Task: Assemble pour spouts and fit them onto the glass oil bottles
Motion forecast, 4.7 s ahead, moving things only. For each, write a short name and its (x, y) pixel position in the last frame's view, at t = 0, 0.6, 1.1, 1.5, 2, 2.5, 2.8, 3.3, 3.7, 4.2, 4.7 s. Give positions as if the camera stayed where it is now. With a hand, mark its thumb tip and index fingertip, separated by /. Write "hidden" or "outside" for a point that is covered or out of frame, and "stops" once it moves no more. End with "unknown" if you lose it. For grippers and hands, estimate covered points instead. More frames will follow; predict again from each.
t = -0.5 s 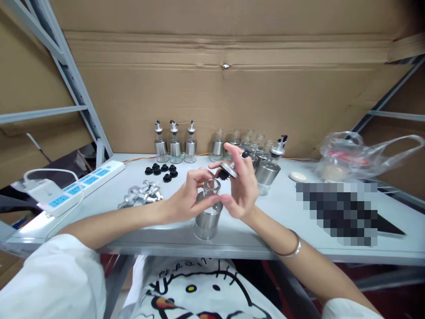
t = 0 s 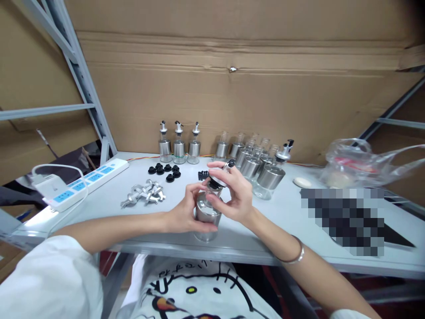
silver and black pour spout: (218, 178) (218, 177) (214, 175) (213, 175) (212, 174) (212, 174) (212, 174) (213, 175) (212, 178) (211, 180) (209, 180)
left hand: (217, 229)/(206, 188) (219, 219)/(210, 174) (216, 219)/(211, 173) (215, 219)/(209, 172) (215, 219)/(208, 172) (215, 220)/(208, 171) (215, 216)/(207, 168) (216, 218)/(208, 169) (215, 223)/(210, 172) (215, 222)/(208, 178) (214, 223)/(206, 178)
right hand: (209, 193)/(208, 172) (210, 192)/(202, 181) (251, 201)/(255, 211) (286, 199)/(294, 211) (280, 204)/(288, 214) (214, 205)/(216, 177) (203, 194)/(207, 176) (208, 195)/(211, 180) (211, 195)/(210, 183) (214, 196)/(204, 187) (211, 197)/(204, 189)

